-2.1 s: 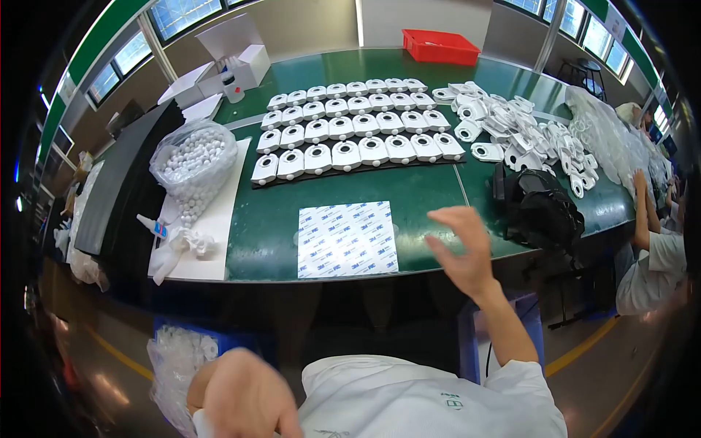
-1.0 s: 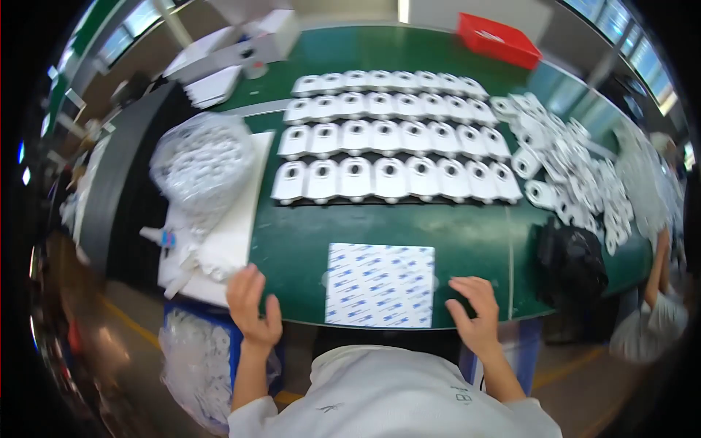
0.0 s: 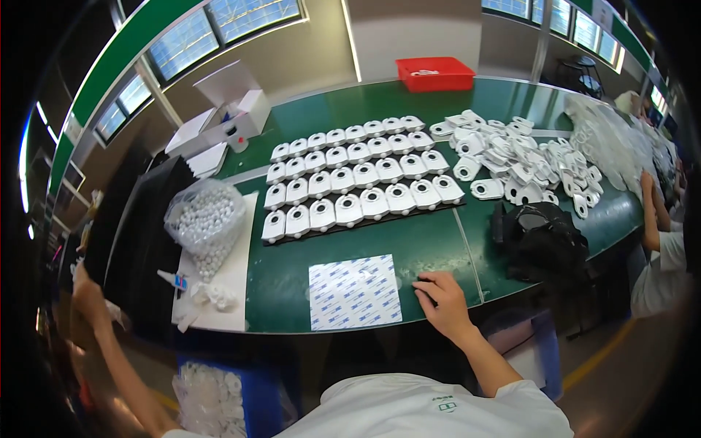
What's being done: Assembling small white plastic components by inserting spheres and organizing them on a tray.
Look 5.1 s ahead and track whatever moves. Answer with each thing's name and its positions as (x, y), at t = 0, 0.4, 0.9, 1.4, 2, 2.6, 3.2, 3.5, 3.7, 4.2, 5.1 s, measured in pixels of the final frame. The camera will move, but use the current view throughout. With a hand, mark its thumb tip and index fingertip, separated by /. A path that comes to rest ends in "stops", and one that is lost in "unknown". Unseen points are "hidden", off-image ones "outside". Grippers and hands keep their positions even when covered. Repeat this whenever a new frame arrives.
black foam sheet: (115, 208) (260, 108) (357, 162) (360, 178) (357, 173) (358, 178) (354, 179) (350, 175) stops
left hand: (82, 276)/(79, 259) (168, 219)/(171, 200) (285, 206)/(293, 194) (291, 251)/(266, 207) (276, 246)/(266, 195) (271, 246)/(259, 194) (266, 244)/(250, 200) (363, 380)/(363, 381) (383, 359)/(381, 344) (380, 330)/(377, 312) (369, 355)/(370, 345)
right hand: (420, 292)/(419, 284) (421, 291)/(419, 283) (420, 291)/(418, 284) (444, 243)/(448, 216) (456, 213)/(454, 165) (456, 223)/(461, 178) (458, 226)/(470, 185) (466, 236)/(486, 207) (469, 238)/(481, 209) (473, 243)/(479, 218) (475, 229)/(479, 208)

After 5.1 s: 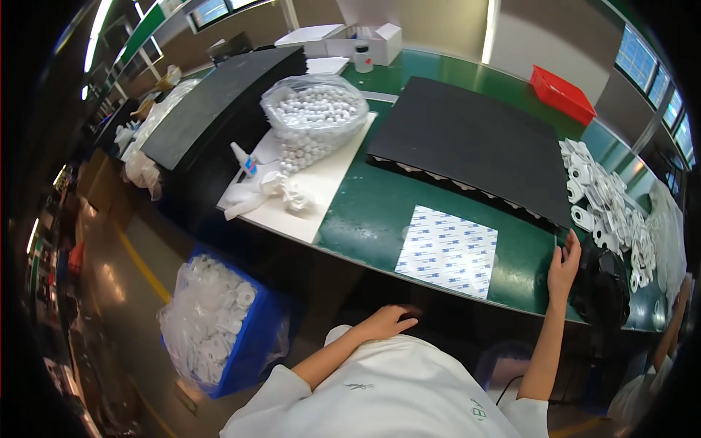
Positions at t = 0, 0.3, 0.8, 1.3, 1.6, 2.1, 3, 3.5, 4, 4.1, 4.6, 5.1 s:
stack of black foam sheets: (225, 109) (225, 109) (225, 109) (225, 109) (225, 109) (225, 109) (223, 122) (209, 135) (212, 124) stops
left hand: (413, 322)/(416, 313) (355, 282)/(355, 295) (349, 112)/(336, 98) (338, 101)/(327, 100) (331, 100)/(319, 100) (169, 112)/(162, 107) (152, 176)/(176, 166) (143, 182)/(160, 169) (124, 216)/(122, 189) (115, 217)/(108, 187) (361, 168)/(376, 142) (328, 105)/(317, 101)
right hand: (560, 247)/(570, 230) (561, 245)/(571, 228) (557, 253)/(567, 235) (553, 251)/(561, 235) (559, 254)/(566, 237) (573, 152)/(571, 134) (305, 42)/(299, 66) (286, 47)/(290, 70) (324, 22)/(327, 37) (342, 31)/(347, 41) (558, 214)/(549, 187) (606, 224)/(601, 213)

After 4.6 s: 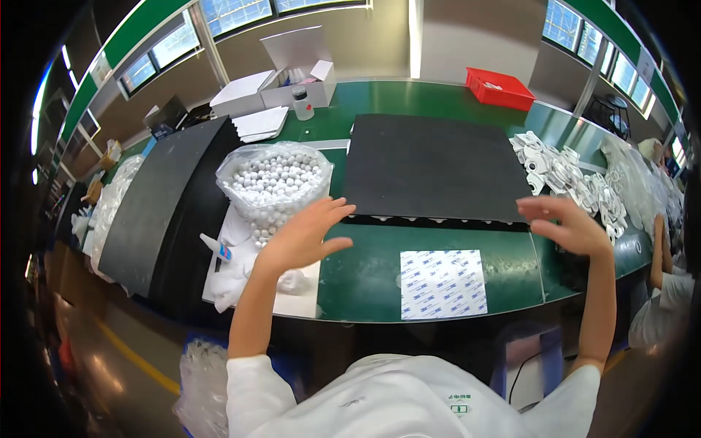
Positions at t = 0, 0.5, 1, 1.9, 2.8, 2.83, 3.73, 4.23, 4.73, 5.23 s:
handful of small white spheres: hidden (272, 166) (275, 160) (424, 238) (430, 245) (430, 245) (433, 238) (423, 233) (421, 241) (334, 274)
white plastic plate with hole: hidden hidden hidden (502, 243) (471, 258) (470, 259) (493, 249) (475, 224) (473, 219) (473, 227)
left hand: (344, 236)/(352, 207) (285, 166)/(272, 164) (274, 128)/(281, 130) (427, 211)/(436, 222) (440, 224)/(446, 220) (441, 224)/(446, 220) (442, 228)/(444, 216) (431, 216)/(434, 204) (441, 225)/(441, 225) (453, 247)/(440, 251)
right hand: (535, 230)/(522, 207) (576, 215)/(570, 205) (592, 208)/(591, 200) (509, 251)/(507, 243) (478, 261)/(477, 255) (478, 262)/(476, 256) (491, 254)/(502, 247) (472, 229)/(480, 224) (468, 222)/(470, 218) (469, 231)/(472, 223)

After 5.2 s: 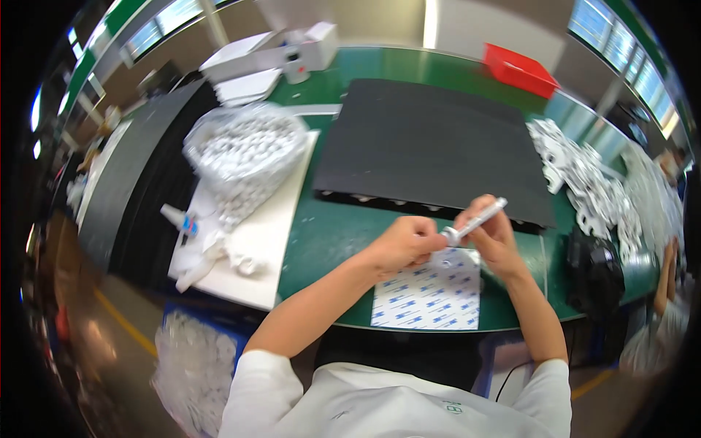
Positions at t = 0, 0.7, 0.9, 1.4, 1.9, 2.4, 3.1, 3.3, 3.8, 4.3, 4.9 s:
handful of small white spheres: (296, 261) (180, 288) hidden hidden hidden (131, 274) hidden hidden hidden hidden hidden
white plastic plate with hole: (474, 221) (370, 169) (323, 185) (291, 192) (264, 177) (342, 117) (354, 133) (346, 133) stops
white wiping cloth: (197, 266) (197, 266) (194, 258) (235, 214) (230, 260) (157, 258) (208, 241) stops
left hand: (446, 242)/(430, 245) (190, 267)/(182, 264) (204, 272)/(198, 269) (208, 212)/(214, 211) (244, 199)/(260, 190) (134, 241)/(133, 236) (191, 229)/(188, 227) (217, 220)/(217, 209) (310, 173)/(297, 189) (314, 177)/(303, 193) (291, 168)/(288, 176)
right hand: (468, 225)/(473, 215) (396, 175)/(386, 161) (349, 189)/(341, 182) (313, 192)/(306, 200) (274, 179)/(271, 181) (345, 130)/(345, 122) (364, 131)/(375, 121) (426, 136)/(431, 120) (534, 234)/(547, 180) (534, 231)/(540, 171) (567, 211)/(572, 170)

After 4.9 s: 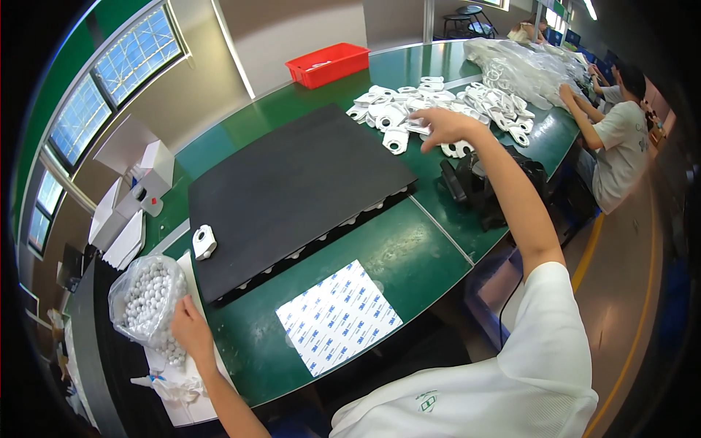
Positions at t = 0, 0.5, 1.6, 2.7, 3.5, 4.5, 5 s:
handful of small white spheres: hidden (233, 282) (249, 279) (255, 275) (271, 281) (287, 280) (283, 279)
white plastic plate with hole: hidden (458, 141) (347, 168) (359, 242) (340, 278) (360, 252) (333, 276)
left hand: (187, 296)/(191, 302) (223, 270)/(230, 252) (237, 262)/(249, 248) (248, 255)/(256, 251) (264, 262)/(272, 252) (293, 272)/(297, 263) (295, 273)/(296, 254)
right hand: (429, 156)/(412, 117) (464, 154)/(466, 120) (360, 175)/(355, 143) (380, 238)/(372, 232) (359, 274)/(353, 270) (367, 253)/(363, 248) (360, 272)/(360, 273)

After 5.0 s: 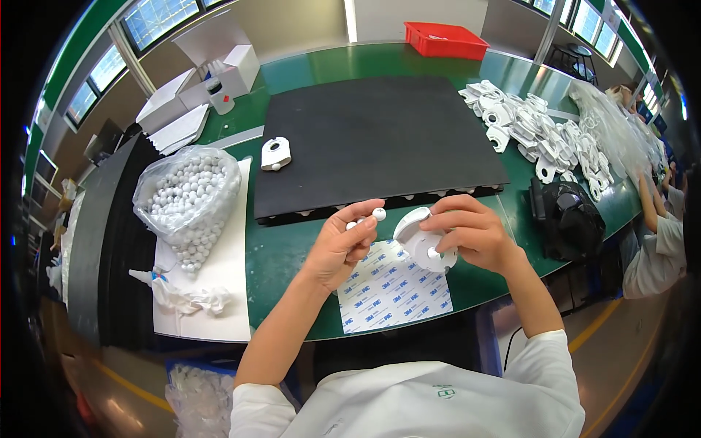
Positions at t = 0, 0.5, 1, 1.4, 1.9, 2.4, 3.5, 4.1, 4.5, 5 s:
handful of small white spheres: (359, 222) (356, 220) (353, 229) (359, 226) (344, 228) (341, 233) stops
white plastic plate with hole: (424, 239) (419, 192) (415, 201) (374, 175) (326, 133) (298, 145) (307, 142) stops
white plastic plate with hole: (497, 139) (497, 139) (497, 139) (497, 139) (497, 139) (497, 139) (496, 140) (462, 189) (427, 234) (418, 244)
left hand: (377, 220)/(382, 202) (373, 216)/(377, 205) (379, 217)/(379, 221) (348, 193)/(365, 219) (346, 205)/(354, 199) (350, 211)/(351, 195) (340, 196)/(359, 205) (353, 202)/(356, 197) (350, 199)/(361, 196) (356, 203)/(363, 194)
right hand: (439, 245)/(445, 246) (420, 196)/(417, 190) (414, 200)/(412, 197) (391, 183)/(380, 182) (332, 128)/(334, 122) (299, 145)/(295, 134) (505, 145)/(483, 128) (476, 194)/(473, 184) (440, 236)/(433, 227) (432, 241)/(427, 232)

